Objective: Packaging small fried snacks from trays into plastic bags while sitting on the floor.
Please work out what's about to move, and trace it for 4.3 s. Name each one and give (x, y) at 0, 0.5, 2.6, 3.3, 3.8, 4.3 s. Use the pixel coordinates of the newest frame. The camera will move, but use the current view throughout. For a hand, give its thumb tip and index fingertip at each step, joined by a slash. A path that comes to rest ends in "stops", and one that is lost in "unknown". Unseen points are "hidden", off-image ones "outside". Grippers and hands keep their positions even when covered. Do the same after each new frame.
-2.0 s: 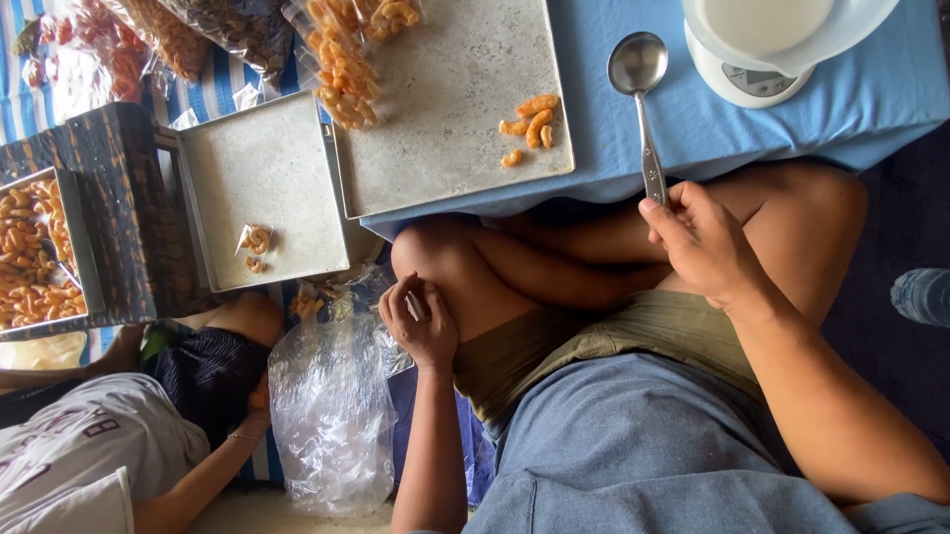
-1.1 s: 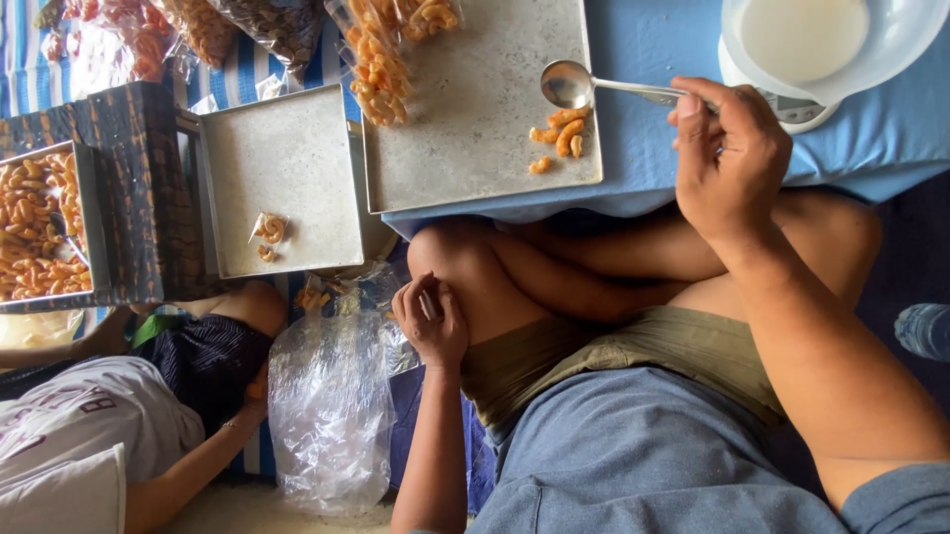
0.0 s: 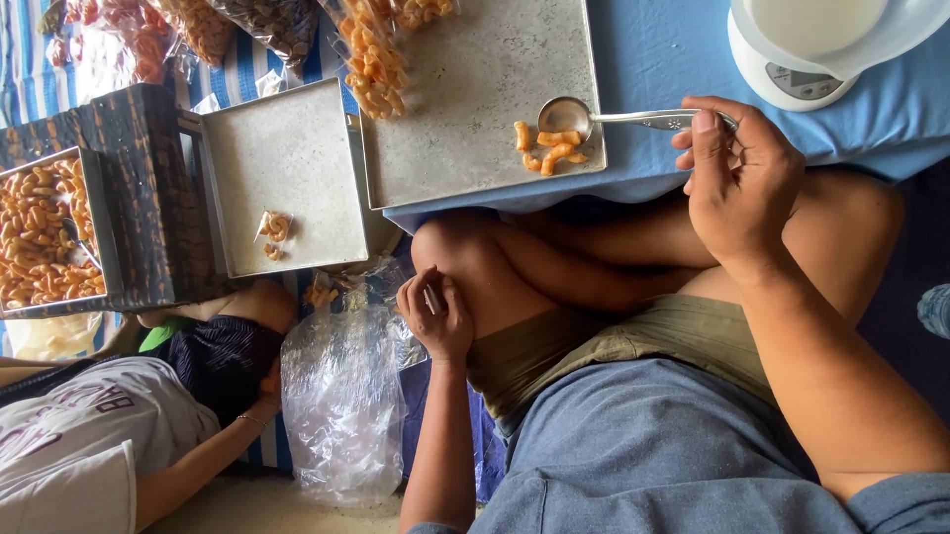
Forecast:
metal spoon: (612, 117) (617, 103) (685, 98) stops
left hand: (442, 281)/(433, 269) (442, 280)/(434, 270) (489, 268)/(479, 252) (572, 231)/(554, 204) (561, 225)/(544, 204) (561, 224)/(543, 202)
right hand: (705, 114)/(687, 103) (702, 142)/(691, 119) unknown

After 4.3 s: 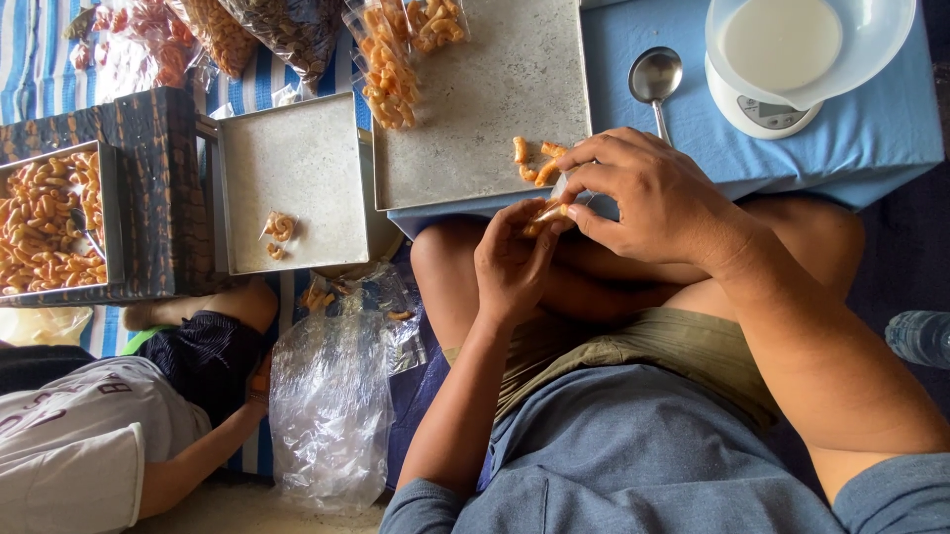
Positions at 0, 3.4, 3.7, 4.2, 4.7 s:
small clear bag of fried snacks: (549, 212) (808, 13) (808, 13) (807, 28) (668, 15)
left hand: (555, 225)/(539, 205) (608, 529)/(572, 507) (560, 317)/(564, 276) (535, 295)/(537, 289) (531, 290)/(535, 286)
right hand: (569, 207)/(567, 198) (881, 222)/(901, 194) outside (811, 2)/outside outside

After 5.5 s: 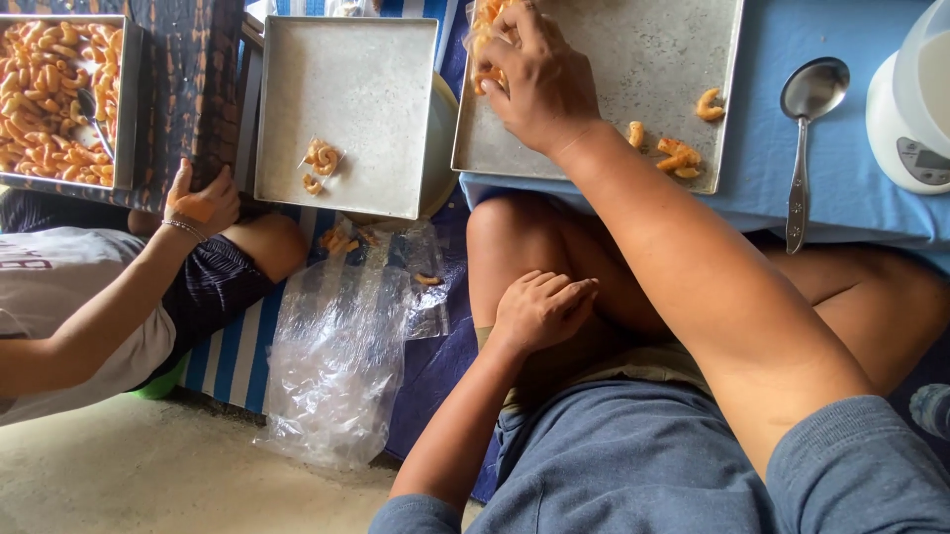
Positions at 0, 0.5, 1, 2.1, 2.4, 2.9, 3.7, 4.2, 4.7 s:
small clear bag of fried snacks: (490, 37) (493, 49) (492, 54) stops
small clear bag with a few fried snacks: (322, 157) (322, 157) (322, 157) (322, 157) (322, 157) (322, 157) (327, 155) (413, 160) (554, 257)
left hand: (592, 289)/(593, 283) (593, 287)/(593, 281) (593, 286)/(594, 278) (415, 237)/(396, 220) (329, 198)/(282, 181) (307, 187)/(295, 181) (290, 142)/(290, 138) (375, 147)/(387, 148) (518, 235)/(529, 259)
right hand: (488, 81)/(491, 69) (494, 81)/(506, 11) (481, 91)/(525, 13) (630, 283)/(636, 265) (622, 287)/(634, 269) (622, 292)/(632, 264) (622, 290)/(630, 266) (622, 285)/(629, 268) (629, 304)/(630, 271)

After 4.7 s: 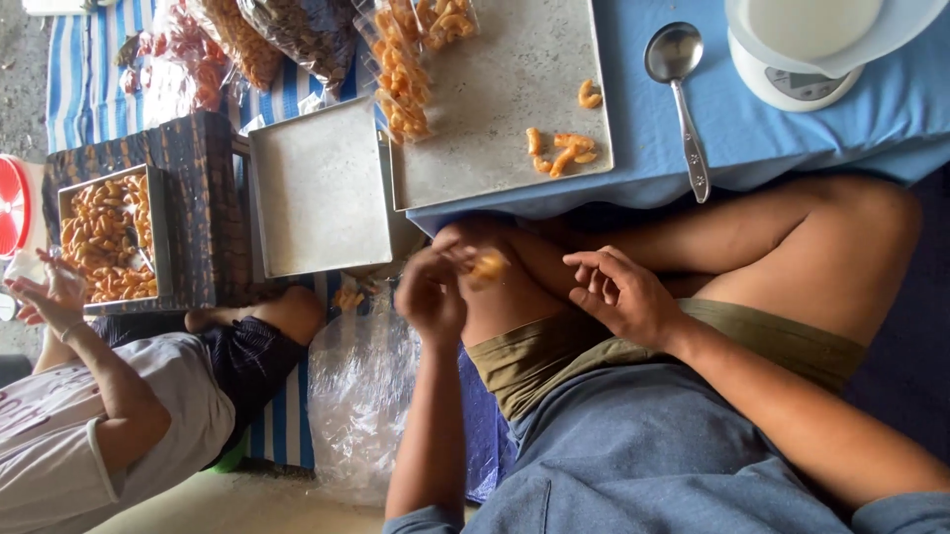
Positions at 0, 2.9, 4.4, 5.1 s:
small clear bag with a few fried snacks: (484, 267) hidden outside outside
left hand: (442, 256)/(455, 274) (627, 329)/(635, 318) (450, 259)/(452, 254) (469, 261)/(471, 258)
right hand: (573, 293)/(570, 263) outside (906, 213)/(909, 214) (720, 245)/(718, 243)

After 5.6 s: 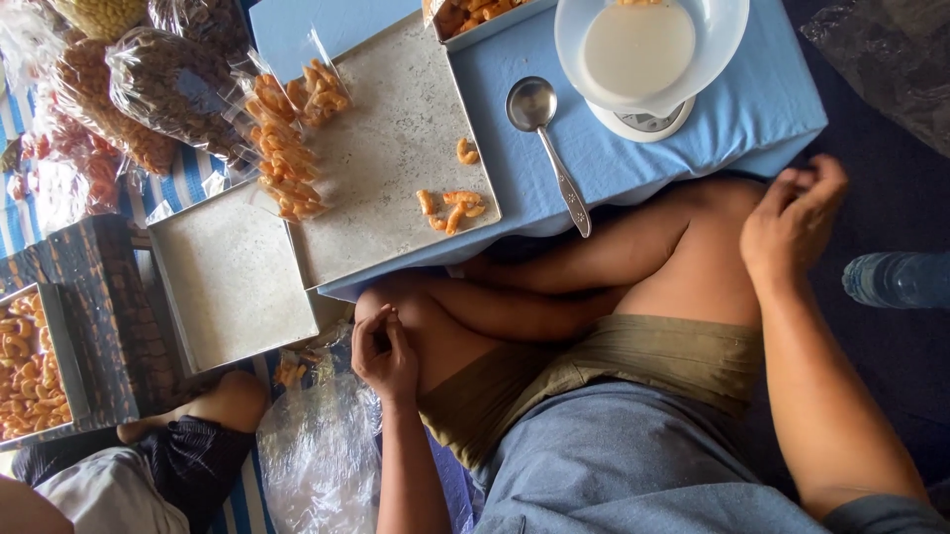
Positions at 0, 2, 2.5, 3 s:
small clear bag with a few fried snacks: (638, 3) (638, 3) (602, 8) (483, 212)
left hand: (386, 315)/(389, 312) (360, 302)/(361, 298) (405, 308)/(402, 302) (459, 237)/(454, 234)

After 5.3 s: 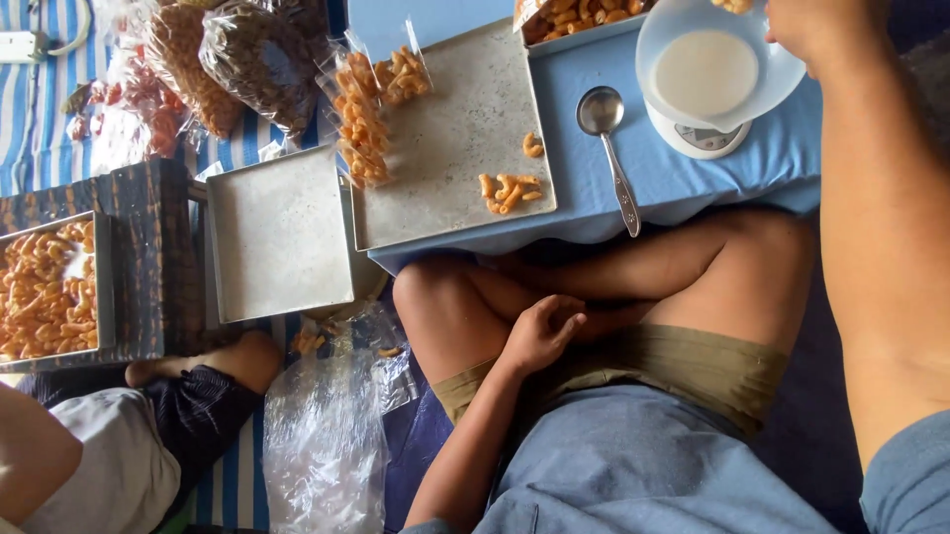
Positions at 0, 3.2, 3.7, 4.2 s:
small clear bag with a few fried snacks: (733, 4) (682, 17) stops

